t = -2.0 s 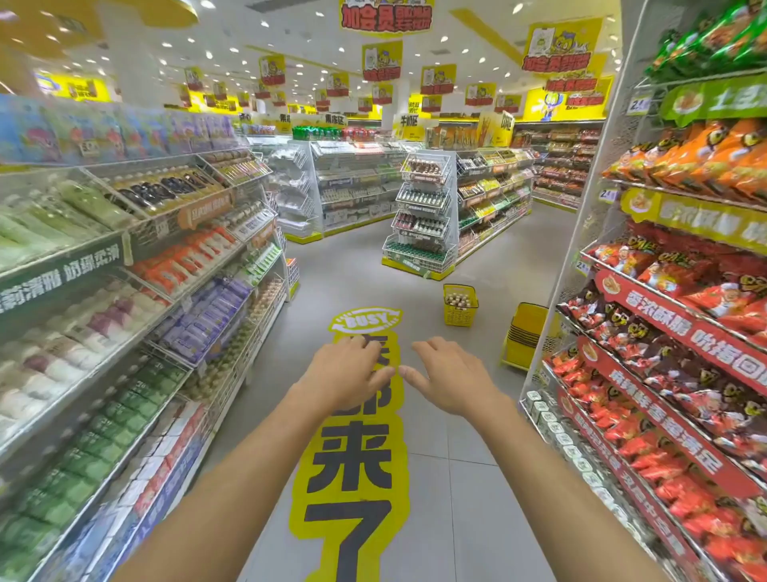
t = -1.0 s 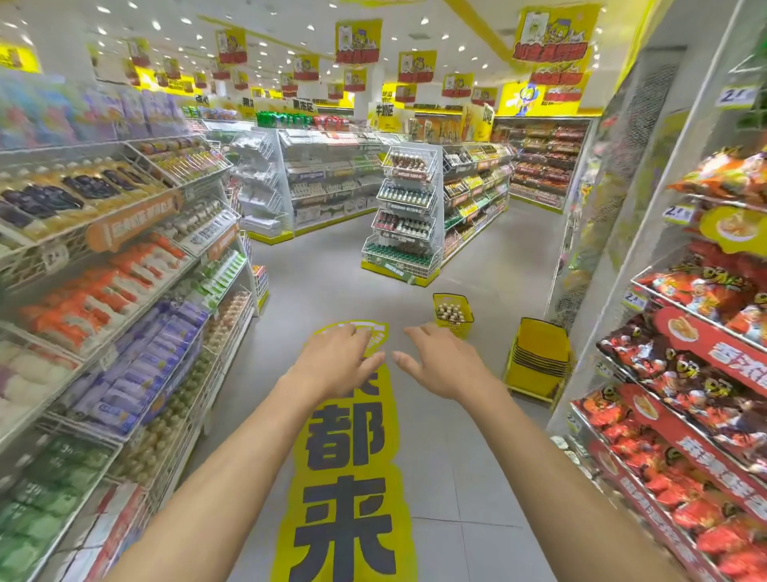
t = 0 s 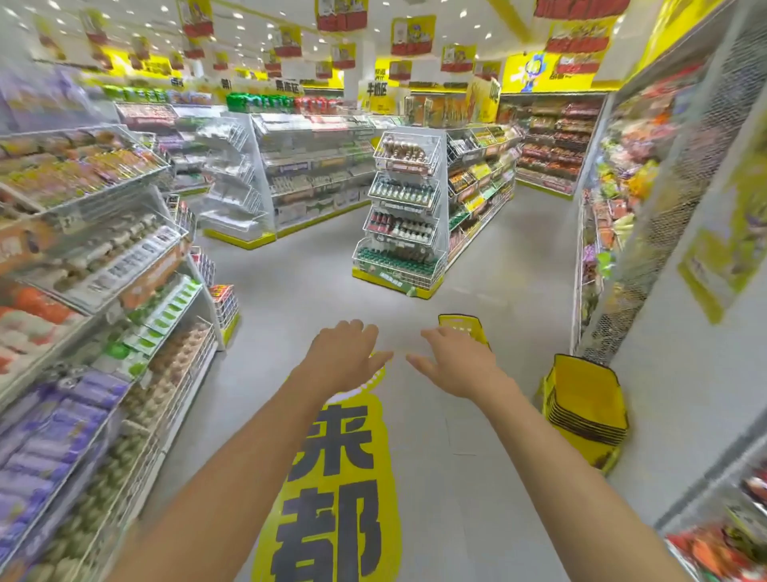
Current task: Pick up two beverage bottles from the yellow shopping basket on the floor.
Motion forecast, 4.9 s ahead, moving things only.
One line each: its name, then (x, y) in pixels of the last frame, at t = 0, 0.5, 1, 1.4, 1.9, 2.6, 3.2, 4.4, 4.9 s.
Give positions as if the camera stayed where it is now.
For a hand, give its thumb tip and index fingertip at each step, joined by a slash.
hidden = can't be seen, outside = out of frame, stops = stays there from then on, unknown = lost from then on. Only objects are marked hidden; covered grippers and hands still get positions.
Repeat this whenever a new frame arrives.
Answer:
left hand: (388, 352)/(367, 335) (348, 253)/(338, 249) (350, 231)/(341, 230) (375, 201)/(368, 201) (394, 194)/(388, 195) (464, 200)/(465, 201) (484, 223)/(490, 227) (465, 329)/(468, 330) (468, 330)/(468, 329)
right hand: (410, 355)/(425, 334) (366, 261)/(380, 251) (363, 230)/(373, 227) (386, 202)/(394, 201) (401, 197)/(409, 194) (471, 203)/(483, 206) (487, 228)/(497, 234) (467, 335)/(473, 340) (470, 334)/(472, 338)

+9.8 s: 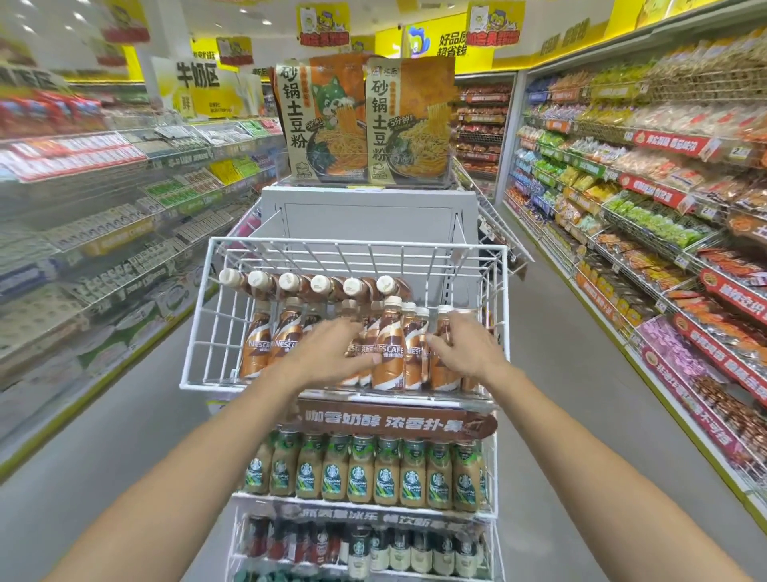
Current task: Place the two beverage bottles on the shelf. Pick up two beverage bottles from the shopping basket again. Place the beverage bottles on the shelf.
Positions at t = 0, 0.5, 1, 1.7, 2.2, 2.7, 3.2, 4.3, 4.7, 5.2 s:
brown Nescafe coffee bottle: hidden hidden outside outside outside outside outside outside outside (273, 367)
brown Nescafe coffee bottle: hidden hidden outside outside outside outside outside outside outside (307, 351)
left hand: (382, 356)/(363, 333) outside/(564, 507) unknown
right hand: (426, 336)/(444, 330) (675, 569)/(700, 506) unknown

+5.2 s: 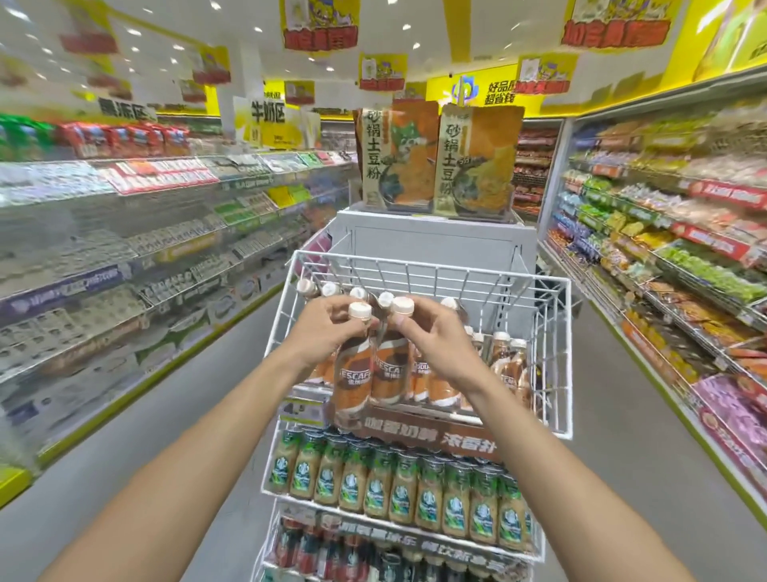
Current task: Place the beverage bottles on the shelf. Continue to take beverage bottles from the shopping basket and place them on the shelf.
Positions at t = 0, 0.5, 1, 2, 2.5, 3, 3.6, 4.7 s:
brown Nescafe coffee bottle: (354, 370) (344, 345) (320, 343) (320, 353) stops
brown Nescafe coffee bottle: (391, 356) (376, 350) (364, 349) (373, 355) stops
left hand: (369, 326)/(373, 313) (364, 331)/(366, 317) (331, 327)/(329, 327) (332, 329)/(324, 319) (334, 322)/(325, 325) (449, 403)/(437, 381) unknown
right hand: (394, 314)/(389, 308) (374, 329)/(381, 327) (364, 329)/(369, 329) (369, 333)/(385, 336) (374, 324)/(385, 336) (466, 395)/(493, 379) unknown

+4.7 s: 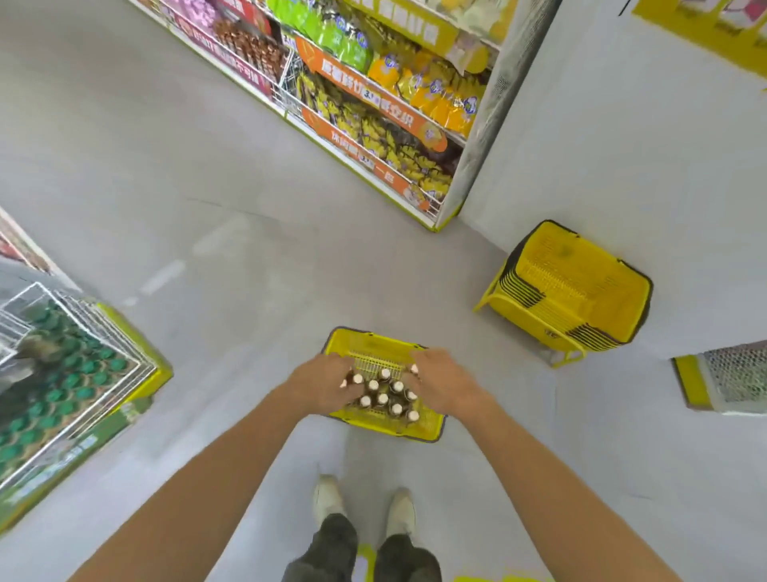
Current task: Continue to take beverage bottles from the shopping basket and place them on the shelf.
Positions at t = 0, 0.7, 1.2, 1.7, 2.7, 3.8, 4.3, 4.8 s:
brown Nescafe coffee bottle: hidden (381, 376) (383, 373) (371, 357) hidden hidden hidden hidden
left hand: (361, 381)/(345, 372) (352, 377)/(345, 371) (351, 368)/(348, 364) (351, 354)/(347, 351) unknown
right hand: (406, 371)/(415, 355) (384, 379)/(390, 374) (381, 375)/(385, 368) (371, 355)/(374, 352) unknown

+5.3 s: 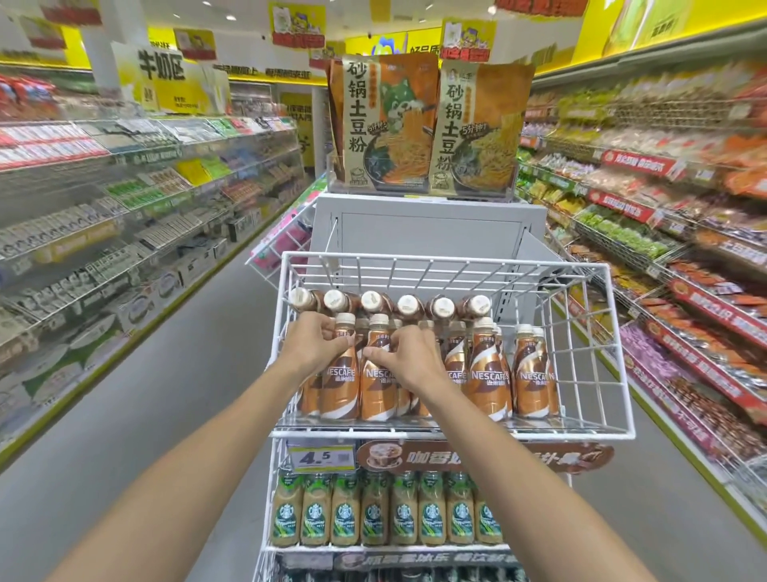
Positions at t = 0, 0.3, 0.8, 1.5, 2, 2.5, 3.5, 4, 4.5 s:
left hand: (355, 337)/(334, 329) (352, 334)/(328, 349) (656, 471)/(604, 418) unknown
right hand: (362, 350)/(401, 360) (366, 340)/(398, 361) (665, 460)/(672, 426) unknown

